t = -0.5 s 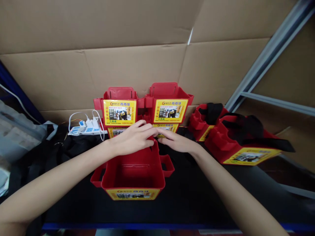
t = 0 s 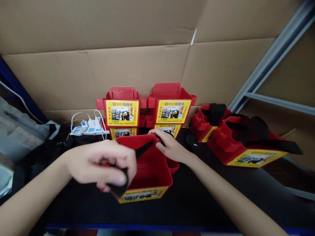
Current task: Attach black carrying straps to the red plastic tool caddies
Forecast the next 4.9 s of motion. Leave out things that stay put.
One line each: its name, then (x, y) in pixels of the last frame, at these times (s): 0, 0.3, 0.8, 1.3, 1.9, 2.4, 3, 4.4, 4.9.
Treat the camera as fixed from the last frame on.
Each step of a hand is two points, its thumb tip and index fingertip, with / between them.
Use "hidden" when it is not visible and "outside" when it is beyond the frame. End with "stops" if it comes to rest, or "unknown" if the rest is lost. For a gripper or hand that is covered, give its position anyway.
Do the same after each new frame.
red plastic tool caddy: (143, 169) (139, 174) (142, 173) (138, 173) (140, 167) (137, 170) (138, 167) (136, 169) (137, 164)
black strap with metal ring: (138, 155) (130, 135) (127, 180) (127, 178) (140, 170) (139, 166) (145, 174) (129, 181) (128, 184)
left hand: (138, 173)/(132, 178) (152, 147)/(150, 135) (149, 145)/(147, 147) (157, 149)/(142, 156) (137, 174)/(129, 174) (156, 144)/(151, 151) (131, 177)/(132, 173) unknown
right hand: (157, 142)/(148, 138) (157, 142)/(149, 141) (155, 141)/(148, 140) (155, 142)/(149, 140) (155, 141)/(148, 140) (156, 142)/(148, 141) (155, 141)/(148, 138) (156, 167)/(152, 171) (157, 170)/(152, 175)

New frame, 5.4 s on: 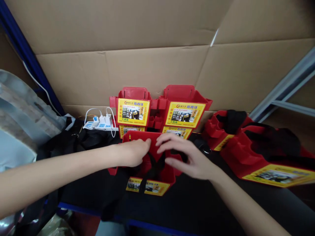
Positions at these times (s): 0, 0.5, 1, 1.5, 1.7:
black strap with metal ring: (123, 176) (113, 173) (114, 174) stops
right hand: (164, 156)/(156, 152) (150, 139)/(140, 134) (144, 134)/(137, 132) (142, 137)/(135, 130) (142, 137)/(135, 131)

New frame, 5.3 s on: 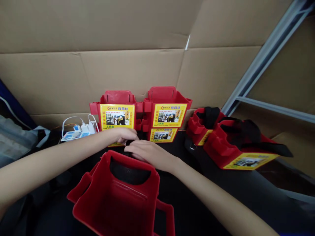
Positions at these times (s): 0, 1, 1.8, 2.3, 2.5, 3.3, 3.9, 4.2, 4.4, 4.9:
black strap with metal ring: (130, 167) (135, 171) (133, 163) (136, 125) (136, 126) (138, 131) stops
left hand: (142, 142)/(141, 145) (115, 147)/(118, 146) (135, 140)/(138, 139) (124, 113)/(125, 127) (131, 120)/(124, 124) (141, 129)/(139, 130) (140, 132)/(138, 134) (138, 132)/(135, 133) (137, 128)/(133, 133) (138, 128)/(133, 133)
right hand: (135, 152)/(126, 151) (161, 162)/(159, 161) (154, 148)/(152, 148) (142, 114)/(137, 118) (140, 115)/(137, 112) (141, 119)/(139, 118) (139, 125)/(137, 124) (140, 126)/(139, 123) (140, 122)/(140, 123) (137, 126)/(138, 125)

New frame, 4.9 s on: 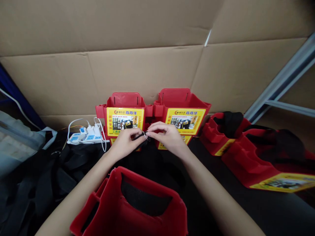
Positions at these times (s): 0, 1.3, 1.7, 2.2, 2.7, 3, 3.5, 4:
black strap with metal ring: (146, 142) (149, 142) (151, 146) (147, 142) (155, 134) (159, 131) (149, 137) (146, 138)
left hand: (148, 136)/(141, 141) (151, 146)/(148, 137) (153, 154)/(155, 143) (150, 149)/(150, 139) (147, 151)/(147, 144) (146, 153)/(147, 145) (147, 142)/(146, 138) (145, 139)/(146, 131)
right hand: (147, 134)/(147, 133) (150, 137)/(149, 134) (151, 141)/(150, 139) (155, 132)/(151, 140) (167, 122)/(168, 118) (185, 108)/(190, 104) (151, 134)/(152, 130) (150, 138)/(146, 133)

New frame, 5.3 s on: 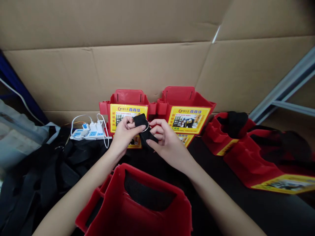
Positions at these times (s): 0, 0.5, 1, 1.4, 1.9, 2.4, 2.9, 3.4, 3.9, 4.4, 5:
red plastic tool caddy: (139, 205) (139, 205) (139, 205) (139, 205) (139, 205) (139, 205) (139, 205) (139, 205) (139, 205) outside (152, 174)
black strap with metal ring: (145, 131) (152, 137) (146, 135) (149, 138) (151, 140) (148, 136) (149, 137) (148, 135) (139, 128) (163, 168) (156, 144)
left hand: (146, 126)/(137, 122) (143, 128)/(141, 116) (148, 132)/(148, 124) (149, 140)/(150, 130) (152, 143)/(146, 135) (147, 134)/(144, 132) (149, 132)/(145, 133) (148, 138)/(147, 136) (127, 117)/(122, 113) (128, 234)/outside (142, 166)/(148, 168)
right hand: (148, 139)/(149, 126) (165, 143)/(155, 143) (148, 136)/(147, 137) (157, 136)/(145, 134) (152, 141)/(153, 146) (150, 136)/(149, 137) (151, 137)/(157, 141) (152, 137)/(156, 140) (154, 143)/(151, 140) (179, 138)/(165, 132) (167, 160)/(148, 153)

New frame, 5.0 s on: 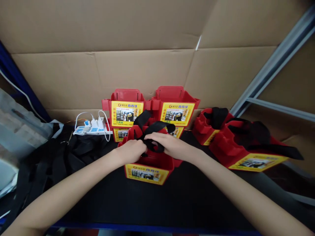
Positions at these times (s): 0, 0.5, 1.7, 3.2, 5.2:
red plastic tool caddy: (149, 157) (145, 156) (146, 156) (272, 95) (249, 102)
black strap with metal ring: (152, 133) (149, 138) (150, 143) (280, 60) (239, 88)
left hand: (140, 152)/(145, 154) (133, 125)/(139, 122) (139, 146)/(145, 144) (158, 182)/(174, 161) (159, 179)/(165, 166)
right hand: (160, 145)/(144, 140) (165, 157)/(144, 153) (160, 143)/(148, 140) (308, 103)/(297, 99) (197, 102)/(194, 91)

